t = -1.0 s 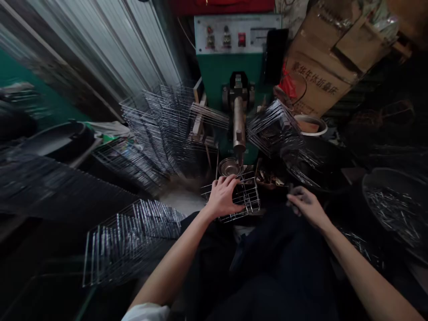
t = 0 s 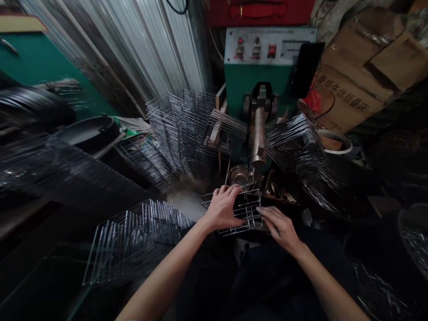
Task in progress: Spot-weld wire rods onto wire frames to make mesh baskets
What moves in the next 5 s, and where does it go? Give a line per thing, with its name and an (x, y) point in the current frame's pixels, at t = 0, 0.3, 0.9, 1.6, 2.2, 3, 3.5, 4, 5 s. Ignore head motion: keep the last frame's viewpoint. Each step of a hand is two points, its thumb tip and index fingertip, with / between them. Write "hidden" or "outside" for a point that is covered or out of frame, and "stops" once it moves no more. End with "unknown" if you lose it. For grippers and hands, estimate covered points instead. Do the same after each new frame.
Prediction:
wire mesh basket: (239, 210) (239, 206) (239, 202) (239, 204) (241, 191) (240, 191) (241, 192) (241, 188) hidden
bunch of short wire rods: (261, 213) (263, 213) (263, 207) (263, 207) (262, 192) (263, 194) (263, 194) (263, 187) (302, 217)
left hand: (244, 222)/(244, 192) (242, 219)/(244, 190) (240, 211)/(243, 186) (240, 209)/(241, 186) (240, 195)/(242, 177) (239, 195)/(241, 175) (239, 195)/(243, 176) (239, 188)/(243, 171) unknown
right hand: (264, 219)/(256, 209) (265, 217)/(258, 209) (261, 209)/(255, 202) (259, 206)/(254, 199) (259, 191)/(257, 190) (258, 192)/(259, 195) (258, 192)/(259, 194) (259, 186)/(258, 188) (299, 221)/(299, 220)

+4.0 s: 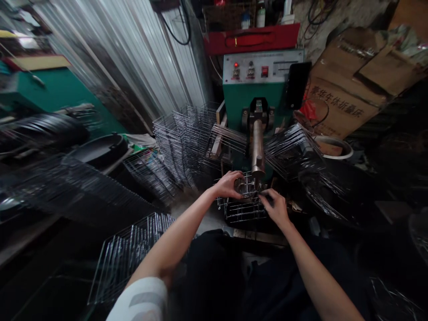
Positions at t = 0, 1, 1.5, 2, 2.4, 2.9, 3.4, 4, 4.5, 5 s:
wire mesh basket: (243, 198) hidden hidden (279, 210) (277, 211) (277, 204) (277, 204) (272, 198) (272, 195) (266, 193)
bunch of short wire rods: (265, 196) (307, 225) (295, 224) (272, 224) (262, 217) (263, 213) (262, 211) (261, 200) (263, 198) (264, 193)
right hand: (261, 195)/(261, 197) (304, 230)/(305, 229) (293, 232)/(288, 228) (273, 229)/(268, 228) (266, 226)/(257, 217) (268, 218)/(256, 214) (267, 214)/(256, 211) (263, 202)/(256, 199) (262, 196)/(262, 198) (261, 189)/(261, 193)

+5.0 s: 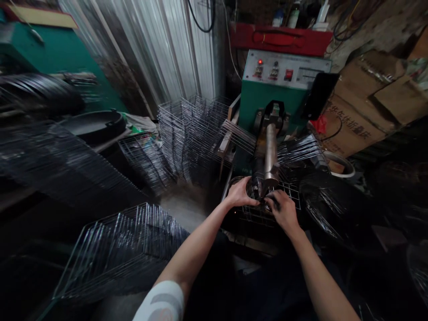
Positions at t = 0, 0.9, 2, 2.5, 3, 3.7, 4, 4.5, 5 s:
wire mesh basket: (271, 202) (260, 200) (284, 221) (282, 216) (280, 213) (273, 209) (273, 203) (271, 201) (266, 202)
bunch of short wire rods: (270, 202) (285, 236) (268, 229) (267, 222) (267, 215) (268, 210) (270, 203) (270, 200) (294, 221)
left hand: (260, 203)/(253, 176) (239, 220)/(234, 194) (263, 234)/(259, 197) (262, 226)/(257, 192) (262, 219)/(257, 187) (260, 211)/(257, 180) (261, 205)/(255, 177) (261, 202)/(255, 174) (248, 225)/(237, 201)
right hand: (267, 197)/(267, 200) (284, 239)/(285, 240) (275, 237)/(262, 226) (270, 226)/(261, 220) (270, 218)/(262, 214) (267, 207)/(267, 209) (271, 202)/(268, 202) (270, 198)/(267, 200) (294, 221)/(295, 218)

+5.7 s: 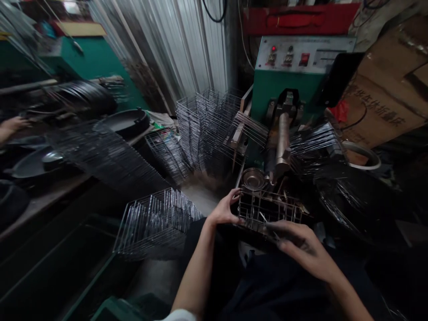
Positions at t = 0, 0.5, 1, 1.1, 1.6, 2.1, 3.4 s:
wire mesh basket: (269, 212) (290, 213) (292, 209) (292, 209) (287, 205) (285, 200) (285, 196)
bunch of short wire rods: (272, 230) (277, 216) (277, 213) (278, 212) (275, 205) (275, 197) (279, 193)
left hand: (244, 223)/(242, 189) (274, 223)/(269, 189) (275, 219)/(269, 187) (275, 219)/(268, 186) (274, 212)/(267, 181) (273, 204)/(267, 176) (273, 200)/(265, 174)
right hand: (279, 241)/(268, 227) (282, 222)/(273, 214) (283, 218)/(273, 212) (282, 217)/(272, 211) (280, 208)/(271, 205) (279, 201)/(271, 196) (277, 193)/(277, 186)

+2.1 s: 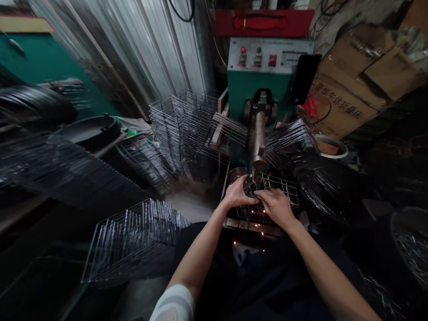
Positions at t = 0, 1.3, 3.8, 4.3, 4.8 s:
wire mesh basket: (267, 196) (267, 192) (264, 188) (265, 203) (258, 205)
bunch of short wire rods: hidden hidden hidden (360, 245) (263, 210)
left hand: (257, 202)/(249, 175) (256, 198)/(248, 173) (252, 193)/(247, 167) (246, 220)/(240, 190) (241, 224)/(233, 191)
right hand: (261, 198)/(254, 195) (259, 191)/(259, 183) unknown

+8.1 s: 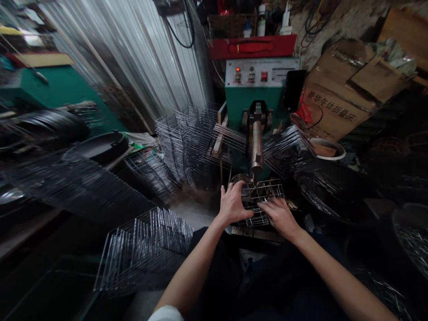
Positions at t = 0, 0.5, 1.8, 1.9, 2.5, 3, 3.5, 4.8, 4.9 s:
wire mesh basket: (259, 203) (258, 194) (259, 217) (256, 223) (258, 210) (259, 208) (257, 199) (250, 188) (250, 188)
bunch of short wire rods: (261, 205) (263, 196) (288, 208) (280, 206) (260, 212) (260, 210) (260, 197) (285, 195) (285, 197)
left hand: (252, 212)/(246, 183) (250, 201)/(245, 176) (236, 226)/(232, 196) (242, 231)/(237, 196) (254, 219)/(249, 186) (254, 216)/(249, 184) (254, 204)/(248, 175) (235, 205)/(225, 178) (237, 206)/(227, 181)
right hand: (265, 210)/(256, 205) (261, 197)/(263, 197) (286, 205)/(288, 206) (281, 208)/(281, 210) (265, 218)/(255, 211) (265, 215)/(255, 209) (264, 201)/(256, 198) (283, 193)/(288, 188) (281, 196)/(285, 193)

